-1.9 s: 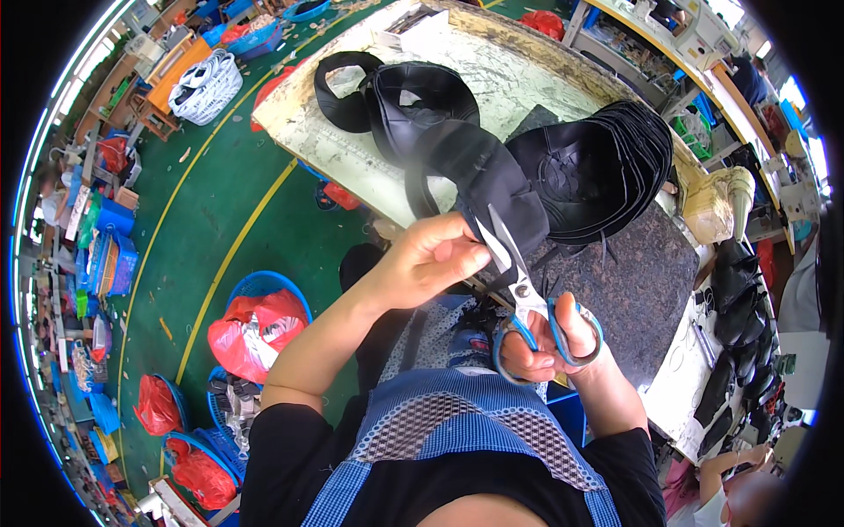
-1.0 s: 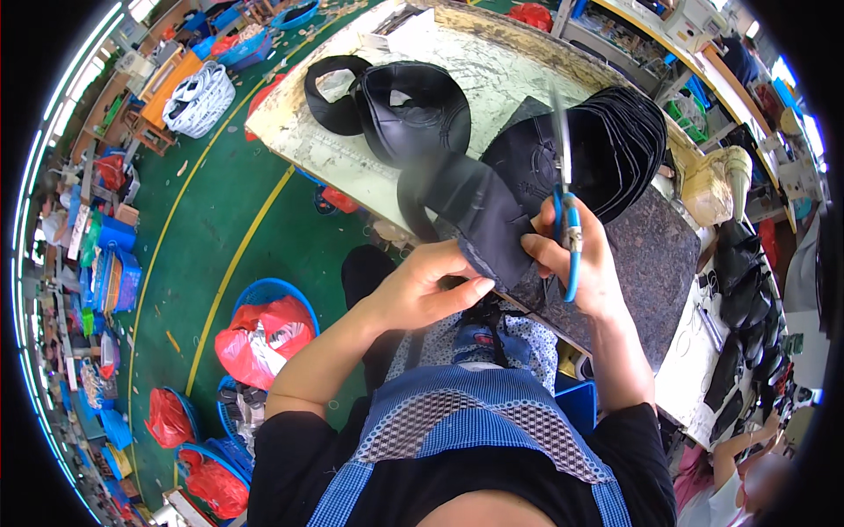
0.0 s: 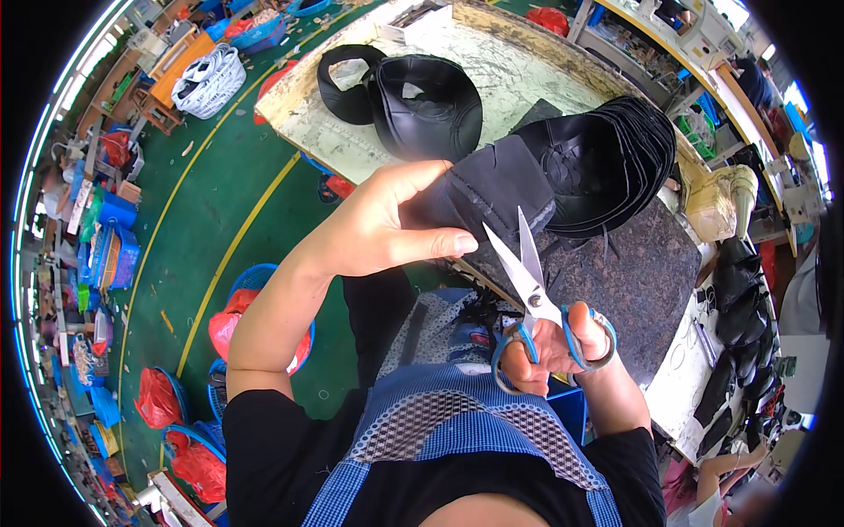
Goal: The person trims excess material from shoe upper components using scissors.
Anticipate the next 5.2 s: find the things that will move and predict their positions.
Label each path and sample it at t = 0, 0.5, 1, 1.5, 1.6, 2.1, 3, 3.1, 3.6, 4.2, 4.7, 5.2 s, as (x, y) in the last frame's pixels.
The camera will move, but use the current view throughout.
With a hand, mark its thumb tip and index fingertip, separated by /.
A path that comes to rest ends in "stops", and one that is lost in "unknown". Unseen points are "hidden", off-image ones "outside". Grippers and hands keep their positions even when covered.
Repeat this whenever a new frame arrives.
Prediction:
blue-handled scissors: (535, 302) (544, 294) (526, 299) (584, 321) (591, 322) (645, 300) (607, 271) (600, 235) (588, 176) (529, 277) (528, 276) (534, 275)
black leather shoe upper: (491, 198) (510, 206) (528, 237) (629, 250) (638, 250) (601, 159) (574, 174) stops
black leather shoe upper: (427, 108) (427, 108) (427, 108) (427, 108) (427, 108) (427, 108) (432, 114) (459, 106) (481, 198) (488, 176) (514, 199) (468, 175)
left hand: (470, 246)/(482, 195) (484, 263)/(499, 209) (484, 292)/(500, 255) (555, 291)/(560, 262) (565, 290)/(570, 264) (625, 207)/(624, 187) (404, 74)/(404, 67) (439, 110)/(432, 97) (452, 234)/(456, 205) (461, 204)/(463, 176) (479, 241)/(484, 213) (447, 185)/(475, 175)
right hand: (591, 299)/(524, 378) (603, 283)/(535, 373) (582, 293)/(527, 375) (630, 333)/(573, 384) (638, 337)/(578, 384) (666, 324)/(613, 358) (621, 305)/(568, 319) (587, 251)/(552, 254) (538, 182)/(547, 186) (595, 275)/(503, 355) (582, 277)/(523, 354) (581, 288)/(531, 348)

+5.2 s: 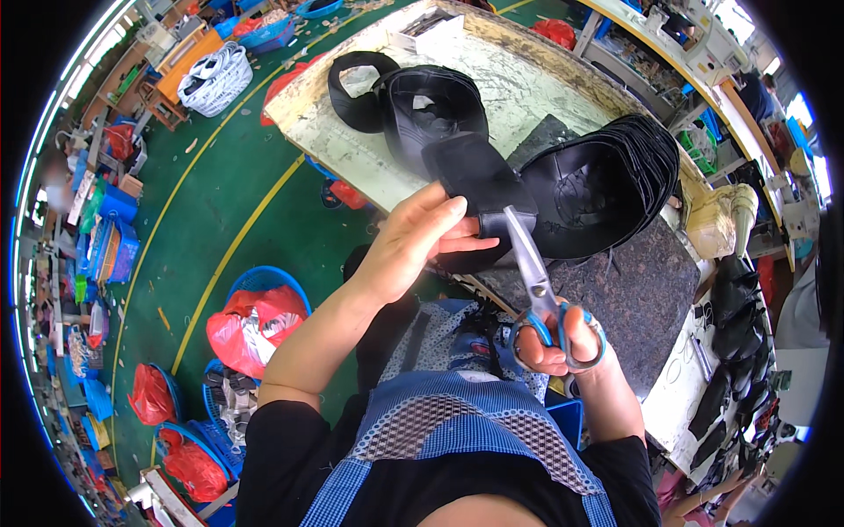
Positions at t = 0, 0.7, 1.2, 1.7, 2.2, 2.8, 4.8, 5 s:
blue-handled scissors: (539, 291) (546, 298) (536, 302) (532, 311) (536, 312) (534, 324) (617, 286) (599, 281)
black leather shoe upper: (477, 191) (502, 200) (496, 212) (486, 258) (503, 233) (501, 216) (561, 200) (561, 200)
black leather shoe upper: (433, 113) (433, 113) (433, 113) (433, 113) (433, 113) (433, 113) (429, 126) (418, 134)
left hand: (459, 203)/(486, 193) (496, 247)/(519, 228) (504, 284)/(524, 272) (482, 209)/(490, 197) (488, 242)/(497, 215) (456, 262)/(464, 218) (384, 88)/(377, 97) (372, 110)/(369, 110)
right hand: (584, 305)/(533, 361) (597, 289)/(541, 372) (583, 290)/(547, 371) (574, 313)/(549, 371) (592, 304)/(534, 387) (590, 304)/(550, 404) (641, 314)/(589, 343) (626, 305)/(572, 339)

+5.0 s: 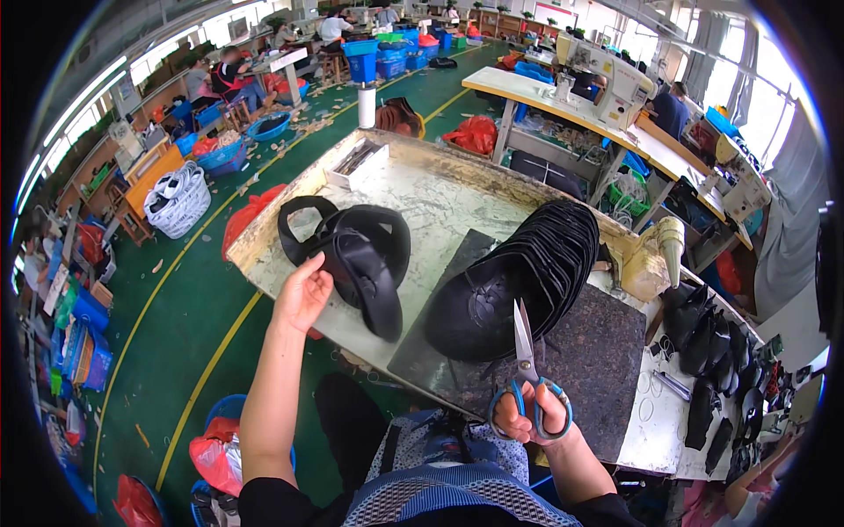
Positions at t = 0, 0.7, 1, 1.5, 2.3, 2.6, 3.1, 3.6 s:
blue-handled scissors: (526, 369) (503, 367) (524, 364) (521, 369) (464, 400) (465, 398) (456, 399) (478, 393)
black leather shoe upper: (363, 270) (378, 272) (379, 270) (383, 272) (383, 308) (412, 318) (439, 341) (423, 346)
left hand: (321, 256)/(319, 255) (334, 240)/(342, 243) (347, 247)/(332, 235) (360, 243)/(346, 241) (356, 340)/(358, 326) (388, 355)/(389, 334) (412, 383)/(411, 365) (405, 348)/(421, 341)
right hand: (554, 382)/(515, 420) (535, 382)/(490, 424) (543, 373)/(511, 411) (537, 391)/(506, 388) (506, 413)/(439, 450) (512, 389)/(457, 454) (503, 386)/(469, 454) (513, 397)/(487, 447)

